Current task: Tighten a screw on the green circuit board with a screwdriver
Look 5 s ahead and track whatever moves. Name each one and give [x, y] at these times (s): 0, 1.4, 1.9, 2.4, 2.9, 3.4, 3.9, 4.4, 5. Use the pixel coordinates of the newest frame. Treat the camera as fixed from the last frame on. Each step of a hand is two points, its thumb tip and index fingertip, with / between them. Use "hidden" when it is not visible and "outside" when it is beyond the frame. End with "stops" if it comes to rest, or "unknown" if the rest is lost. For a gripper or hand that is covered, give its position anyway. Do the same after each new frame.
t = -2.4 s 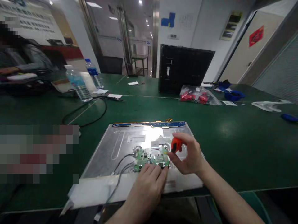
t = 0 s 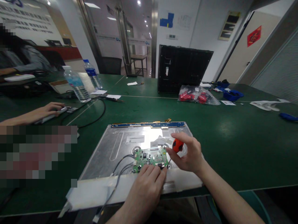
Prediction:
right hand: [170, 148]/[170, 138] [169, 147]/[171, 139] [173, 148]/[170, 136] [178, 149]/[170, 133] [174, 149]/[171, 138] [172, 147]/[171, 137] [177, 150]/[171, 134] stops

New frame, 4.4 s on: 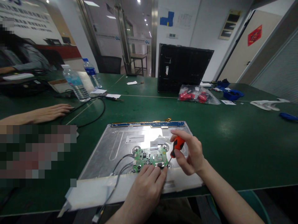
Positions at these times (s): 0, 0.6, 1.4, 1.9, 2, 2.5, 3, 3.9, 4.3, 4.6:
right hand: [177, 151]/[170, 134] [177, 151]/[170, 135] [175, 143]/[173, 135] [178, 147]/[172, 135] [173, 146]/[173, 137] [179, 149]/[171, 132] [178, 149]/[170, 132] [169, 146]/[170, 136] [179, 151]/[169, 133] [173, 148]/[170, 137]

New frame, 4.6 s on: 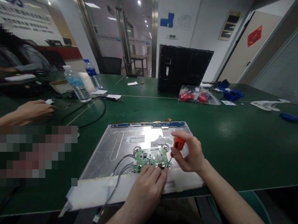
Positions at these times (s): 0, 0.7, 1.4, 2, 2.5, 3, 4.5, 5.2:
right hand: [173, 148]/[170, 137] [169, 150]/[170, 139] [168, 153]/[169, 138] [170, 149]/[173, 141] [174, 151]/[171, 137] [175, 149]/[173, 135] [176, 148]/[170, 135] [173, 148]/[173, 139]

